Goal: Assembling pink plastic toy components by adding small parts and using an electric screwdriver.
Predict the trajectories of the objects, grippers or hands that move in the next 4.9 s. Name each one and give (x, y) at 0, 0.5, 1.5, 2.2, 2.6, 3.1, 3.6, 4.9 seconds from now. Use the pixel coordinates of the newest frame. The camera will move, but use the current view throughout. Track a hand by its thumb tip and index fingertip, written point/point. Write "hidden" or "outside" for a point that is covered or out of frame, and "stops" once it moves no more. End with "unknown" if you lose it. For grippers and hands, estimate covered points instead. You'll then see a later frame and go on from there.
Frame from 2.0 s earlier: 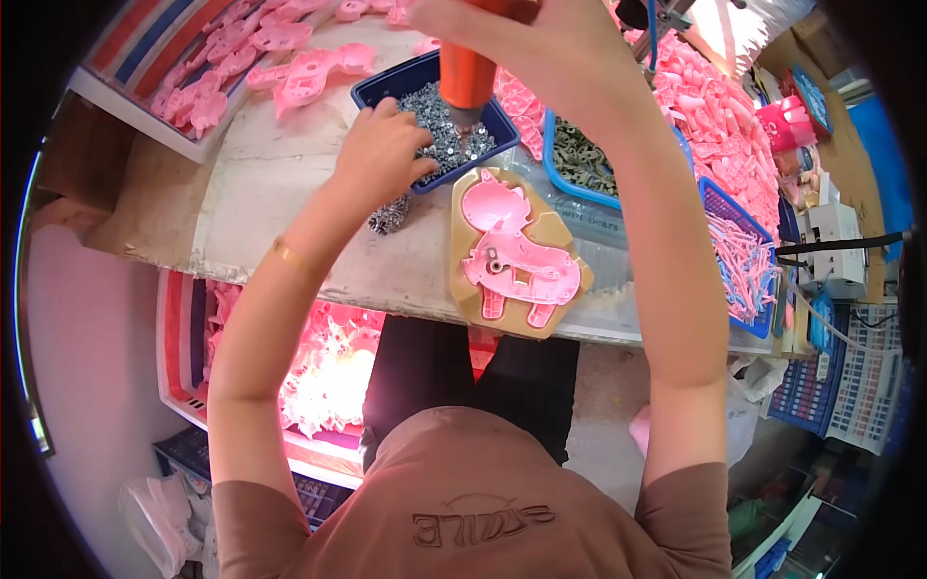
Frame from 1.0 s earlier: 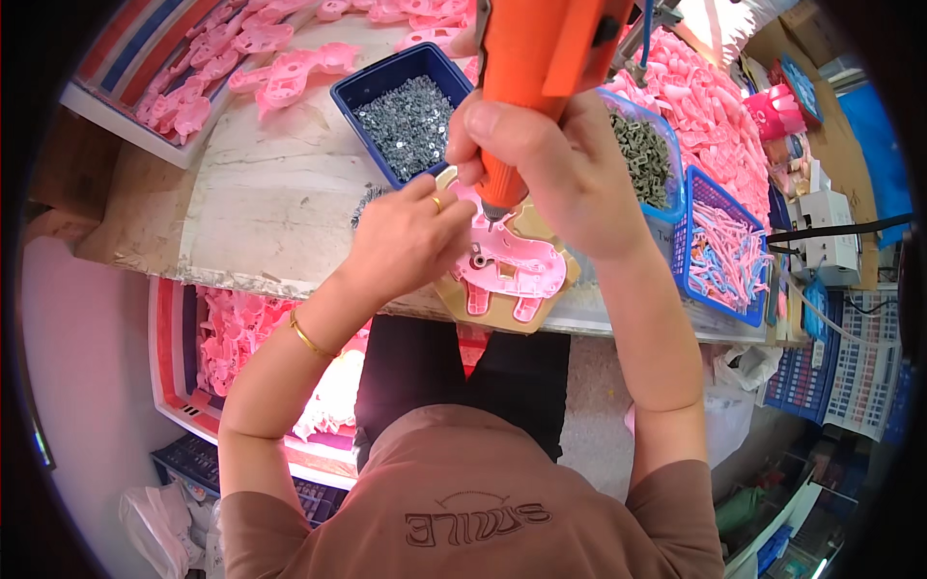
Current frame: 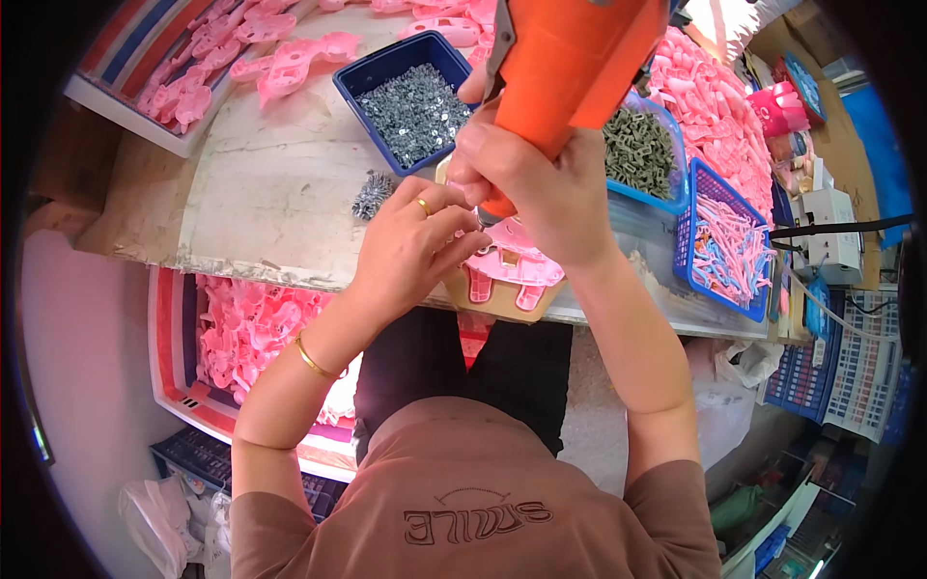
orange electric screwdriver: (565, 65) (587, 80) (659, 142) (635, 125) outside stops
black screwdriver with blue air hose: outside outside outside outside outside (652, 67) (614, 107) outside
left hand: (478, 241)/(468, 225) (483, 258)/(480, 244) (521, 280)/(525, 256) (520, 281)/(527, 254) (490, 288)/(502, 255) (500, 294)/(507, 253) (503, 289)/(510, 249) (323, 329)/(325, 279)
right hand: (468, 130)/(462, 93) (487, 148)/(473, 102) (580, 174)/(575, 149) (556, 174)/(561, 145) (742, 74)/(703, 29) unknown

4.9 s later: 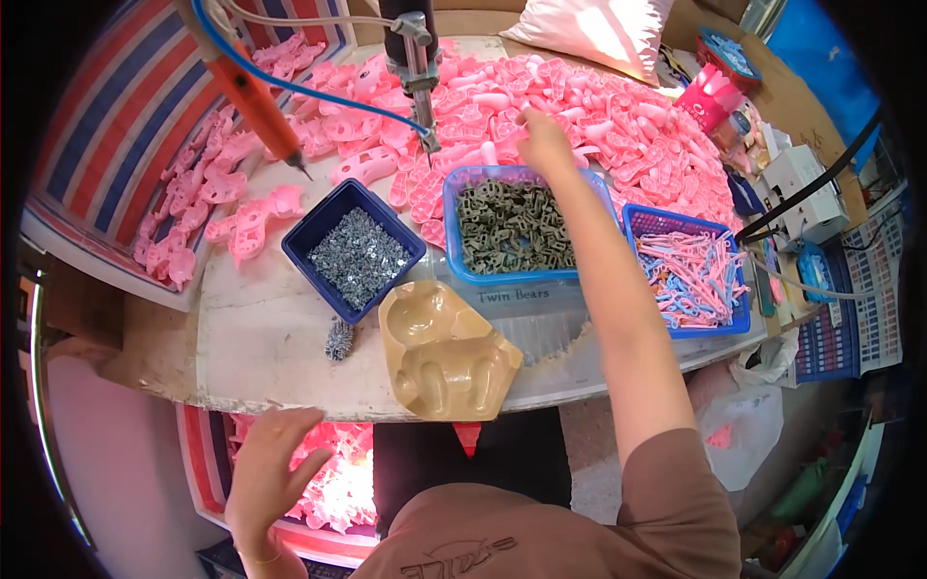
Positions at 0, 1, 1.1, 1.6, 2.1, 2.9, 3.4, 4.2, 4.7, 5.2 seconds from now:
pink unicorn half shell: (255, 220) (255, 220) (255, 220) (255, 220) (255, 220) (233, 240) (409, 306) (452, 345) (455, 346) (443, 338)
small pink leg piece: hidden (451, 365) (447, 366) (449, 379) (482, 389) (479, 396) stops
small pink leg piece: hidden hidden hidden (519, 270) (467, 364) (445, 381) (429, 398) stops
left hand: (317, 452)/(309, 415) (451, 411)/(460, 376) (450, 414)/(457, 378) (453, 425)/(452, 400) (466, 433)/(473, 413) (238, 281)/(236, 278) (367, 380)/(370, 343) (464, 398)/(448, 338) (470, 398)/(459, 341) (467, 399)/(461, 351)
right hand: (522, 137)/(524, 118) (484, 133)/(491, 129) (486, 135)/(492, 132) (500, 256)/(503, 237) (455, 353)/(457, 336) (444, 369)/(439, 355) (439, 374)/(438, 329) (493, 387)/(484, 331) (493, 382)/(486, 337) (508, 229)/(501, 214)

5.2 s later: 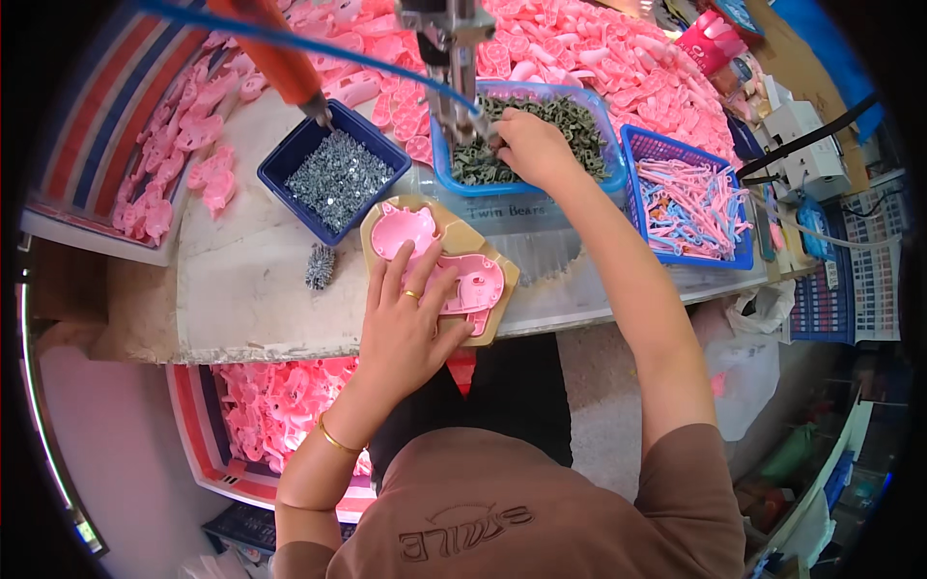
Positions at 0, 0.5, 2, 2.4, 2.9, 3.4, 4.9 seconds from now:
small gray ring clip: hidden (491, 209) (461, 267) (462, 270) (447, 279) (423, 280) (421, 275)
thin pink plastic strip: hidden hidden (480, 266) (480, 263) (451, 255) hidden hidden
left hand: (462, 326)/(454, 272) (468, 279)/(469, 210) (445, 249)/(456, 254) (444, 253)/(458, 259) (427, 261)/(441, 264) (388, 282)/(389, 265) (419, 316)/(423, 287)
right hand: (502, 149)/(495, 134) (505, 213)/(509, 202) (487, 272)/(482, 255) (485, 276)/(498, 269) (463, 283)/(456, 265) (439, 286)/(437, 273) (447, 288)/(443, 277)

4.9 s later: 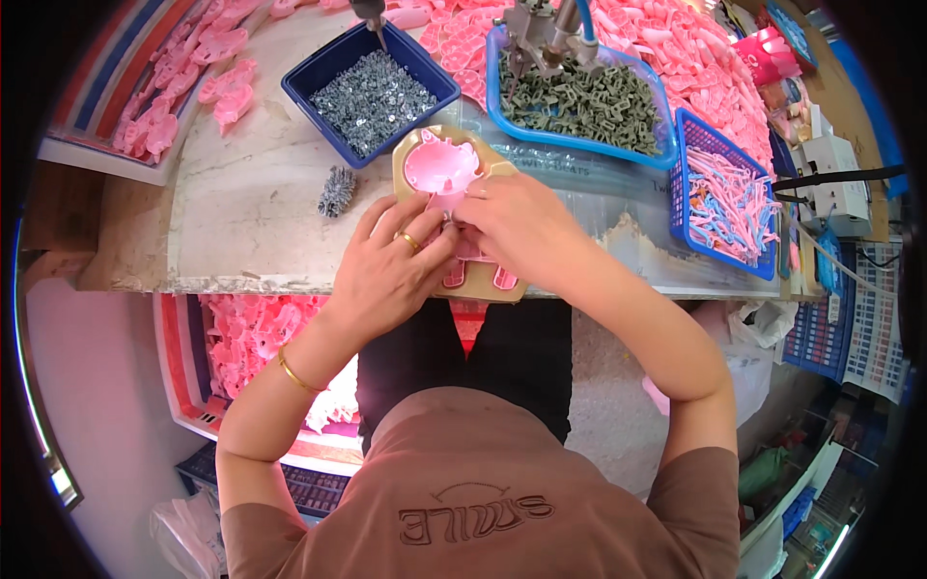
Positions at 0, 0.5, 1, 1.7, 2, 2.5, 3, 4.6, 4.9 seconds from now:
orange electric screwdriver: (369, 12) (369, 12) (369, 12) outside outside (535, 19) (553, 36) (588, 83) (513, 43)
thin pink plastic strip: hidden (482, 227) (491, 223) (505, 229) stops
left hand: (441, 262)/(451, 230) (440, 262)/(454, 232) (439, 263)/(453, 224) (397, 128)/(392, 115) (390, 114)/(380, 108) (462, 210)/(455, 194) (475, 228)/(471, 213) (488, 264)/(501, 232) (481, 273)/(488, 236)
right hand: (476, 236)/(474, 223) (502, 242)/(510, 231) (487, 223)/(499, 207) unknown

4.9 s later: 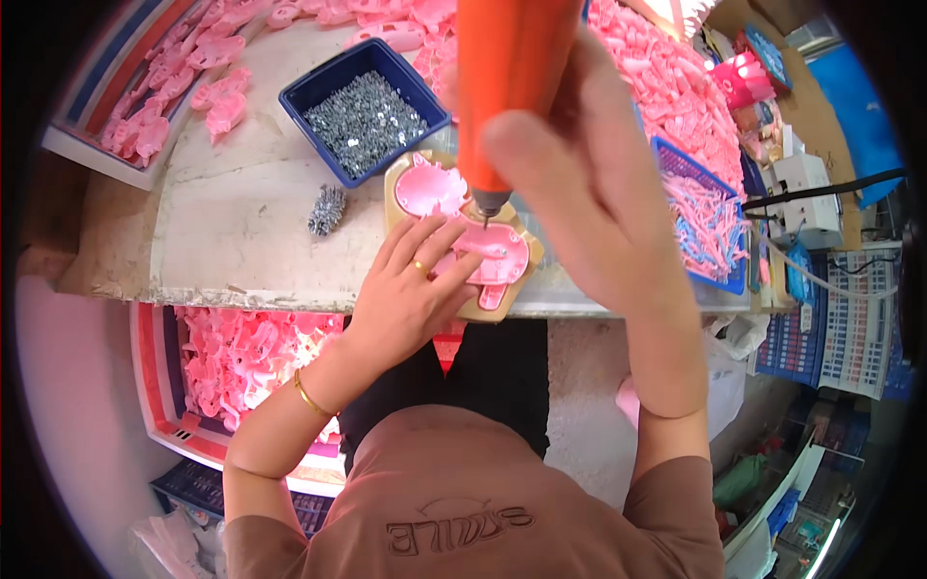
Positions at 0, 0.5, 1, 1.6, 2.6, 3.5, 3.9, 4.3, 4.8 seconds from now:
orange electric screwdriver: (510, 72) (234, 47) stops
black screwdriver with blue air hose: hidden outside (574, 79) (661, 12) outside stops
pink unicorn half shell: (223, 101) (223, 101) (223, 101) (223, 101) (223, 101) (223, 101) (223, 101) (219, 99) (221, 197)
small pink leg piece: hidden hidden hidden hidden (606, 117) (429, 261) (435, 261) (447, 273) (447, 273)
small pink leg piece: hidden hidden hidden hidden hidden (606, 64) (498, 277) stops
left hand: (465, 292)/(474, 256) (466, 291)/(470, 251) (467, 287)/(474, 248) (445, 288)/(450, 266) (452, 286)/(478, 224) (423, 314)/(444, 291) (436, 308)/(449, 291) (252, 150)/(240, 123) (163, 244)/(175, 233)

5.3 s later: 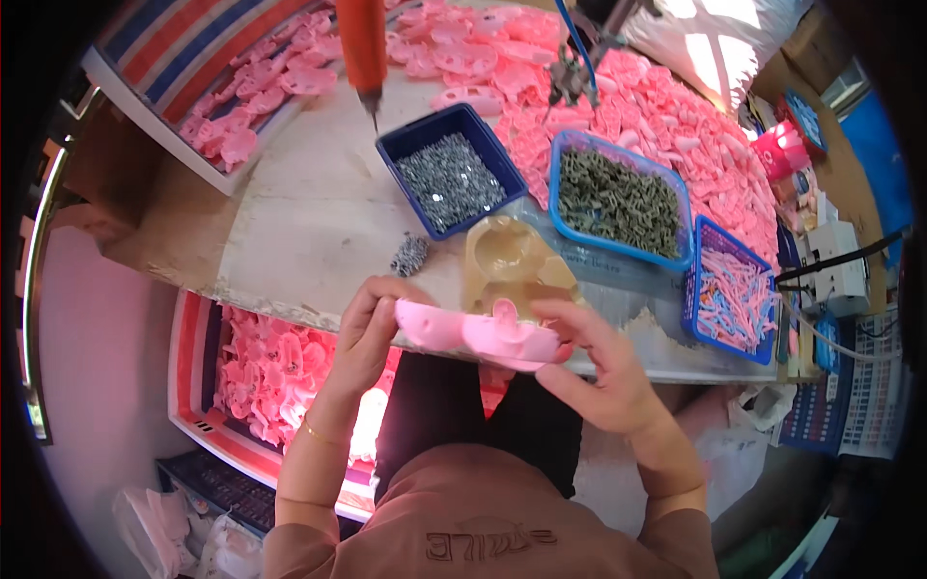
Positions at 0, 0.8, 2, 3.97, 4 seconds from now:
pink unicorn half shell: (475, 333) (528, 293) (518, 292) (502, 292) (502, 292)
left hand: (386, 302)/(406, 294) (525, 340)/(533, 267) (537, 337)/(551, 291) (546, 276)/(550, 278) (547, 276)/(550, 278)
right hand: (537, 373)/(538, 315) (562, 342)/(575, 290) (569, 330)/(576, 289) (716, 249)/(714, 239) (705, 249)/(700, 237)

